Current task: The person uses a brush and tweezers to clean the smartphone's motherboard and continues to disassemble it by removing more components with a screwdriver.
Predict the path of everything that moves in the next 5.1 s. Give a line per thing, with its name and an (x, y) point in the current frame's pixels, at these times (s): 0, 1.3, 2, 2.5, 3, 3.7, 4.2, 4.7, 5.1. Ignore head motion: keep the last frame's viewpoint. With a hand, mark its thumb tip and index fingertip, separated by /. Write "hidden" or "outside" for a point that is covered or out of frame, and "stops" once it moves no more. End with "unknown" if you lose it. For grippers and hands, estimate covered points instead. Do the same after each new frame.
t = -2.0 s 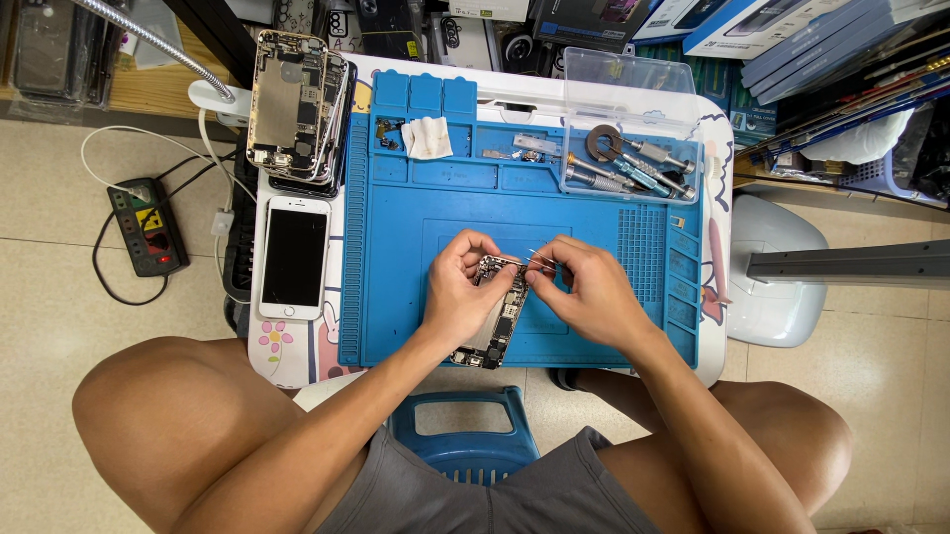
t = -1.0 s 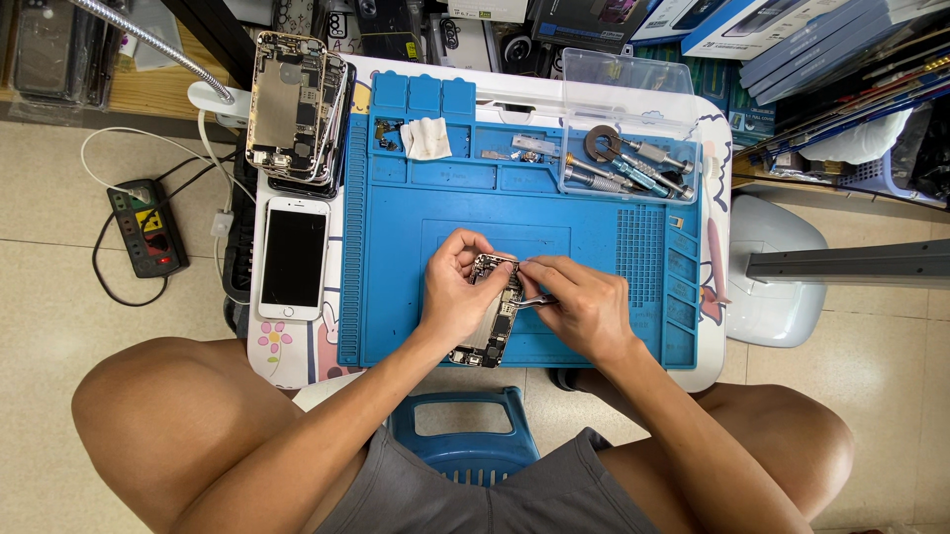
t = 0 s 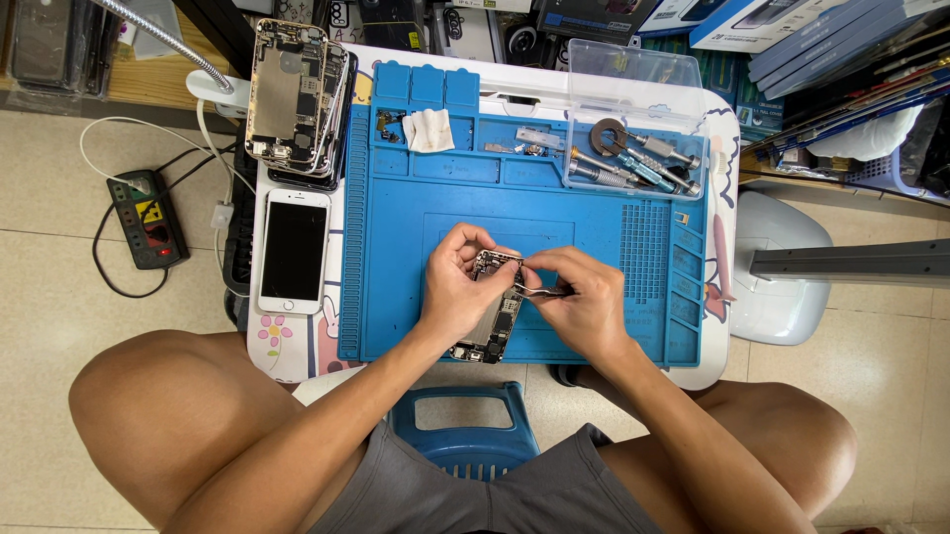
curved metal tweezers: (551, 292) (582, 264) (578, 265) (573, 264) (573, 264) (571, 263) (626, 235) stops
left hand: (514, 269)/(493, 248) (515, 268)/(505, 239) (521, 267)/(523, 267) (517, 269)/(520, 271) (519, 268)/(522, 270) (523, 272)/(520, 273) (513, 264)/(511, 268) stops
right hand: (526, 266)/(523, 267) (534, 268)/(536, 261) (531, 269)/(533, 261) (530, 269)/(536, 260) (532, 267)/(534, 264) (534, 271)/(536, 264) (623, 238)/(618, 232) (678, 176)/(681, 173) (658, 179)/(670, 178)

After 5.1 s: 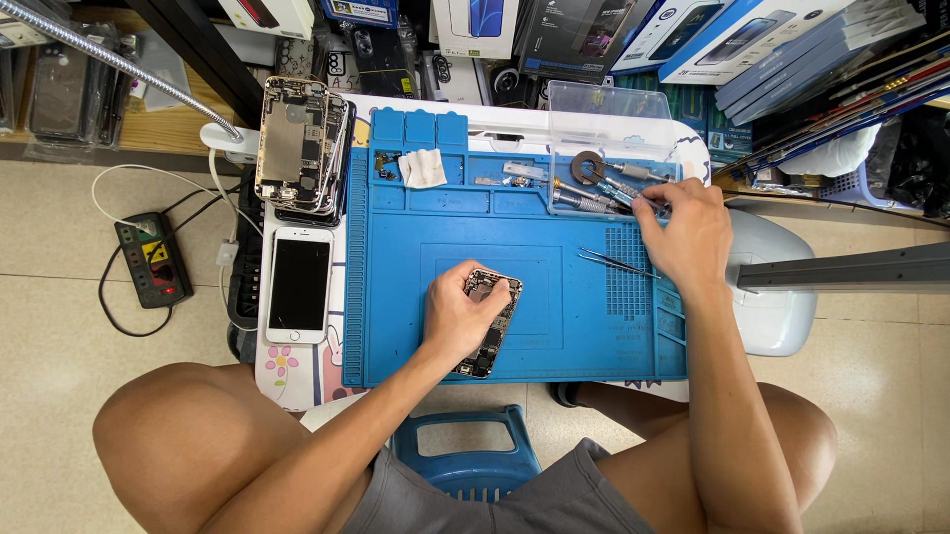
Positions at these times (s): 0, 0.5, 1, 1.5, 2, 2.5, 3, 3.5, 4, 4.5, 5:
light blue precision screwdriver: (619, 196) (619, 196) (619, 205) (639, 201) (562, 304) (558, 304) (553, 302) (540, 304) (542, 299) (545, 289) (529, 321)
right hand: (637, 204)/(648, 202) (629, 205)/(646, 209) (612, 208)/(635, 208) (625, 197)/(626, 194) (564, 296)/(569, 297) (534, 289)/(543, 296) (529, 283)/(533, 291) (520, 285)/(521, 294) (521, 282)/(520, 289) (523, 277)/(522, 285) (512, 298)/(504, 300)

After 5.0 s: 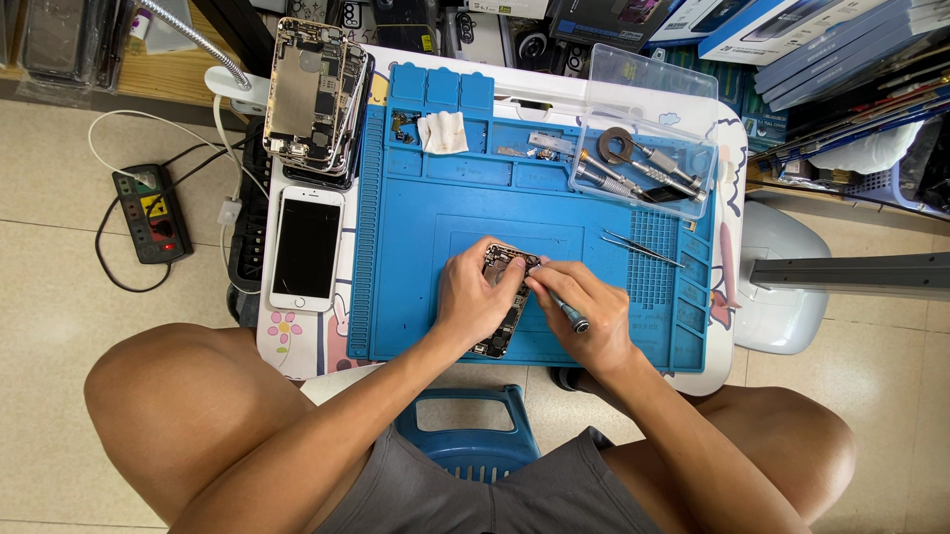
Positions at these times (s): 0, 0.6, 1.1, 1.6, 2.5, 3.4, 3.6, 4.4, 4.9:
light blue precision screwdriver: (561, 304) (573, 293) (578, 287) (580, 285) (583, 282) (582, 283) (580, 286) (596, 282) (616, 253)
right hand: (532, 278)/(524, 279) (538, 269)/(530, 274) (545, 264)/(537, 271) (547, 262)/(539, 272) (549, 261)/(541, 271) (548, 263)/(541, 273) (546, 265)/(539, 275) (563, 261)/(553, 272) (594, 238)/(590, 244)

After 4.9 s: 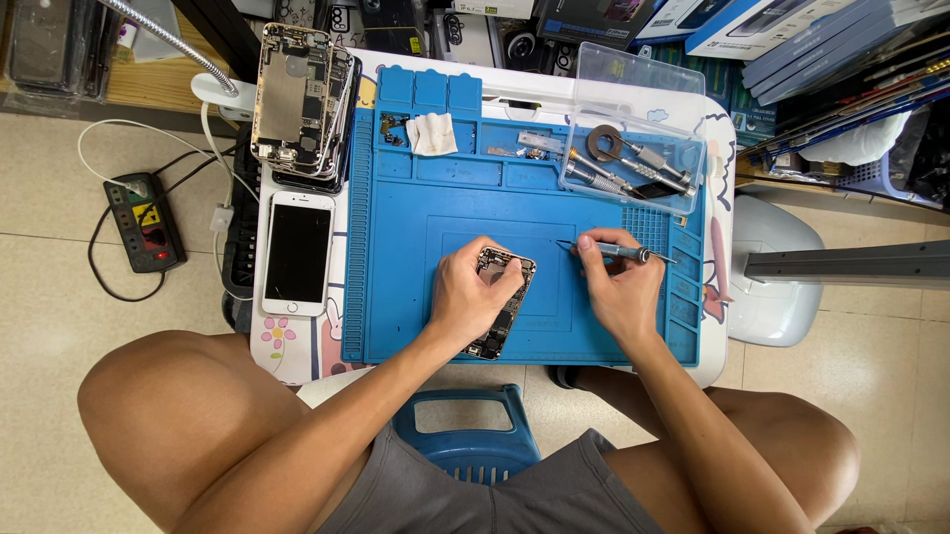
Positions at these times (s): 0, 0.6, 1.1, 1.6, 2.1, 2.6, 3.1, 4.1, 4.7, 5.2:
left hand: (516, 271)/(515, 276) (516, 273)/(514, 278) (519, 266)/(519, 267) (531, 278)/(530, 274) (531, 274)/(529, 270) (531, 275)/(530, 273) (541, 284)/(538, 280) (534, 278)/(534, 274) stops
right hand: (583, 235)/(580, 242) (585, 229)/(577, 237) (565, 238)/(555, 237) (561, 244)/(557, 242) (555, 248)/(551, 247) (564, 251)/(557, 251) (561, 255)/(556, 257) (564, 251)/(557, 248) (566, 247)/(559, 247) (558, 254)/(554, 253)

